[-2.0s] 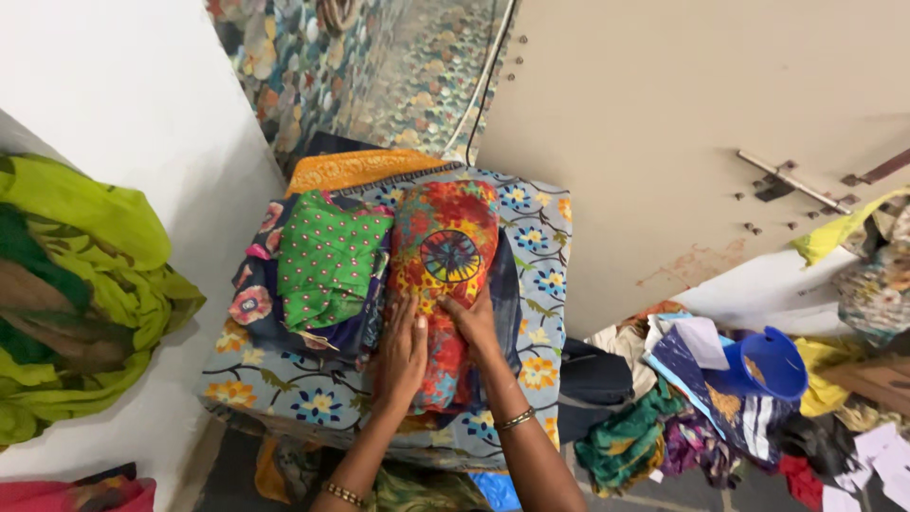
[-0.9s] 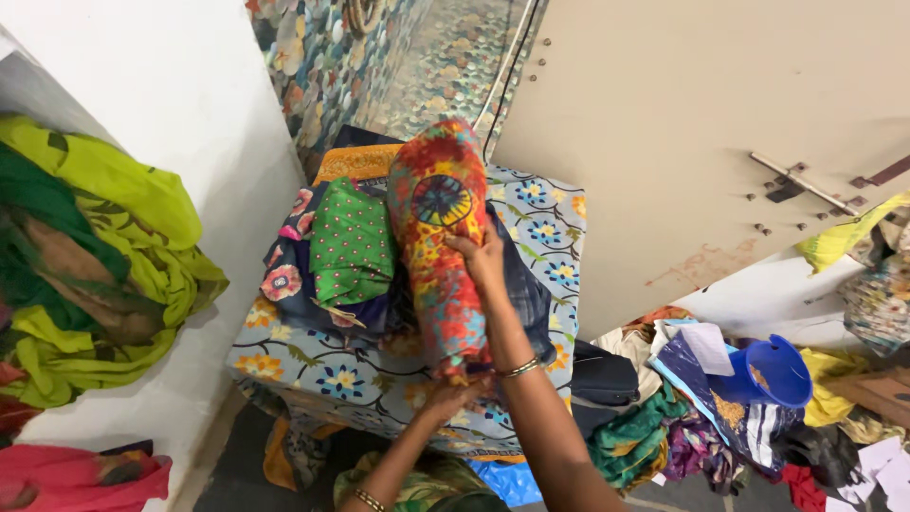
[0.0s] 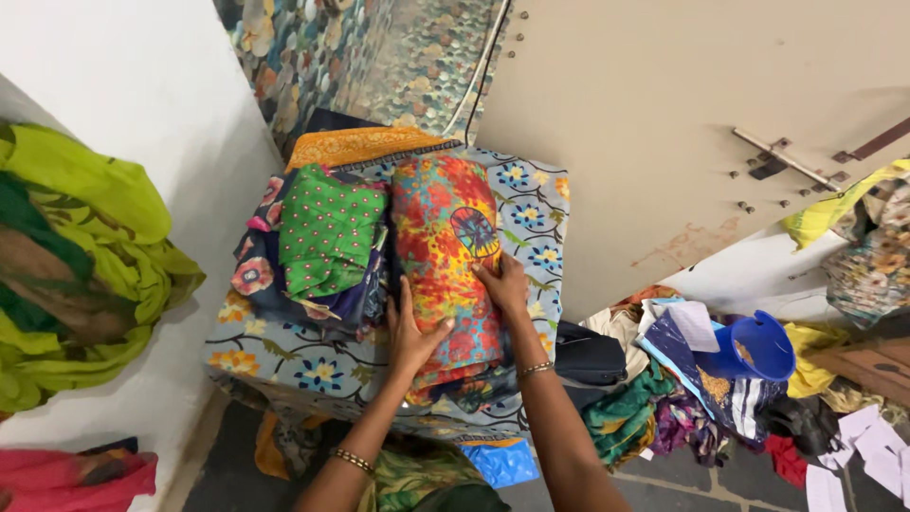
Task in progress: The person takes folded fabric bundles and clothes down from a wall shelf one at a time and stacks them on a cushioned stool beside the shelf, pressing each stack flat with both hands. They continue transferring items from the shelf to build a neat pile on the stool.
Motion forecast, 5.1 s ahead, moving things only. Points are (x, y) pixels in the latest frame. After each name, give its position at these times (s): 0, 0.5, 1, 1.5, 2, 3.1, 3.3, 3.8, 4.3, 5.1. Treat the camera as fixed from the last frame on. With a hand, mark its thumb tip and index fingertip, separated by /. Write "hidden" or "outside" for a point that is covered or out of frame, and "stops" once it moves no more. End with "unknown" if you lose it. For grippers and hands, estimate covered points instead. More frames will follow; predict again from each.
red multicolour floral fabric bundle: (446, 270) (471, 257) (473, 270) (467, 268) (484, 265) (467, 269) stops
left hand: (453, 323)/(399, 278) (460, 317)/(422, 247) (459, 344)/(430, 272) (451, 254)/(401, 218) (473, 268)/(451, 221) (460, 304)/(453, 267) (460, 303)/(454, 266) (459, 289)/(447, 261) (319, 298)/(345, 251) outside
right hand: (473, 267)/(493, 264) (500, 265)/(512, 255) (507, 286)/(518, 268) (499, 267)/(523, 246) (507, 279)/(536, 254) (454, 279)/(476, 248) (453, 278)/(476, 248) (490, 264)/(494, 243) (493, 261)/(444, 231) (103, 383)/outside

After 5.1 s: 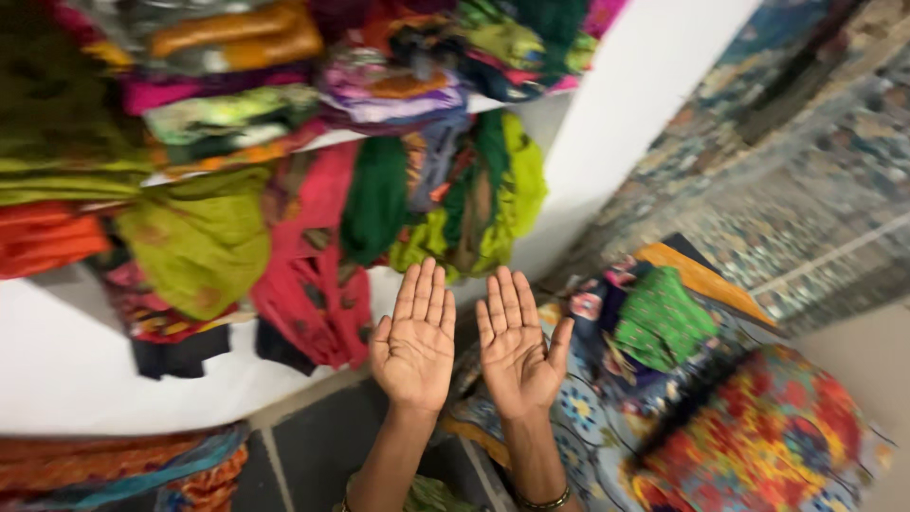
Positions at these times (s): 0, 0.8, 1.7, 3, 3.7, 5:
olive green floral folded fabric: (57, 107) (57, 107) (57, 107) (55, 60) (45, 54) (101, 139)
left hand: (386, 316)/(416, 266) (62, 379)/(81, 303) outside outside (43, 128)/outside (37, 204)/(8, 175)
right hand: (573, 315)/(517, 273) (268, 262)/(203, 247) outside (103, 130)/(63, 97) (75, 69)/(2, 4) (108, 190)/(89, 130)

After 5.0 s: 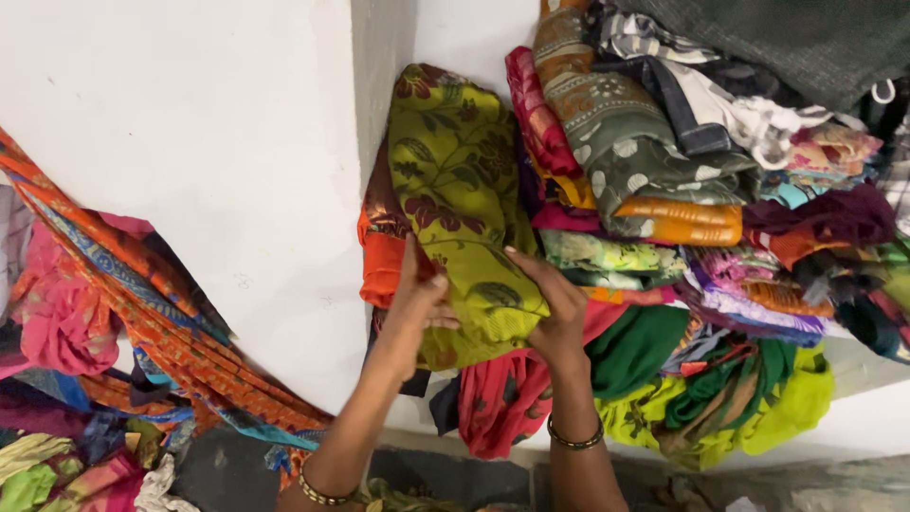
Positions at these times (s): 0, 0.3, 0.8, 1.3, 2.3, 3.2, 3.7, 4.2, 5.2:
olive green floral folded fabric: (458, 213) (461, 249) (504, 371) (672, 504) outside outside outside outside outside
left hand: (439, 289)/(415, 240) (425, 259)/(457, 259) (508, 369)/(501, 333) (664, 477)/(657, 437) outside outside outside outside outside
right hand: (491, 301)/(514, 255) (511, 351)/(526, 311) (569, 503)/(585, 461) outside outside outside outside outside outside

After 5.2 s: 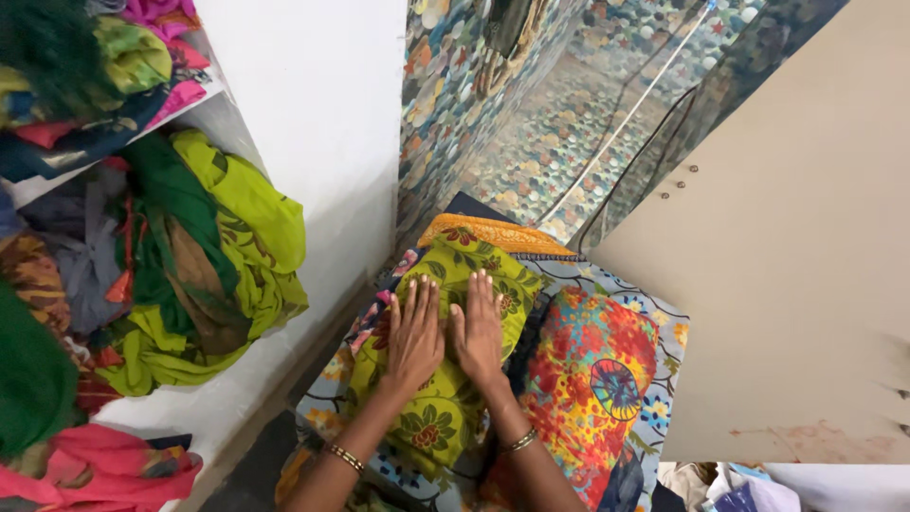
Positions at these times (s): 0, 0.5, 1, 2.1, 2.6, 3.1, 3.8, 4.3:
olive green floral folded fabric: (445, 341) (444, 337) (444, 340) (445, 320) stops
left hand: (441, 323)/(430, 286) (439, 322)/(434, 288) (438, 323)/(433, 290) (197, 393)/(230, 329) outside outside unknown
right hand: (455, 308)/(476, 276) (446, 318)/(467, 288) (446, 318)/(467, 289) (395, 317)/(352, 294) (160, 425)/(85, 409) outside outside unknown

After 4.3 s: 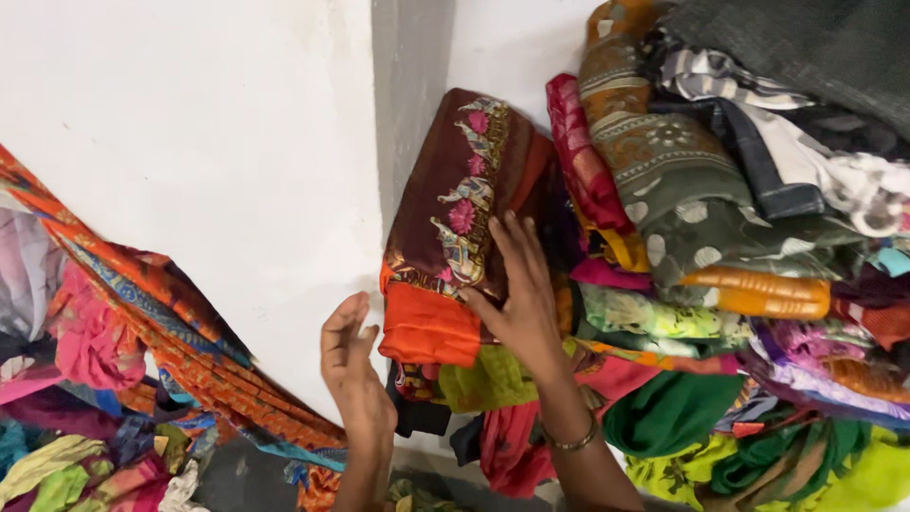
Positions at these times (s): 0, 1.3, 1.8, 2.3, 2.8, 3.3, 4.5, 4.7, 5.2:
maroon and orange elephant-print saree: (462, 213) (474, 214) (479, 236) (471, 315) (475, 382) (520, 469) outside outside outside
left hand: (368, 332)/(354, 305) (413, 313)/(425, 291) (391, 323)/(423, 303) (410, 351)/(434, 335) (448, 455)/(436, 403) outside outside outside outside
right hand: (470, 288)/(492, 226) (482, 329)/(489, 268) (497, 343)/(506, 297) (497, 486)/(504, 432) outside outside outside outside outside

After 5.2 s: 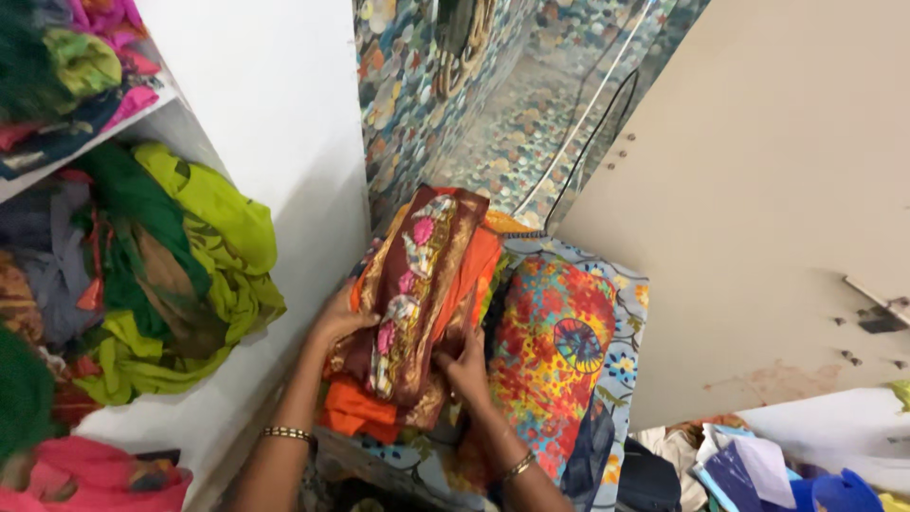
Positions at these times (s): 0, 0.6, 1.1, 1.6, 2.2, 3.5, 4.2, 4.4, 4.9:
left hand: (380, 318)/(368, 275) (438, 311)/(434, 269) (438, 312)/(438, 273) (378, 289)/(385, 258) outside/(10, 395) unknown
right hand: (438, 355)/(457, 320) (428, 300)/(443, 268) (435, 303)/(452, 274) (459, 288)/(474, 254) (215, 372)/(155, 335) outside unknown

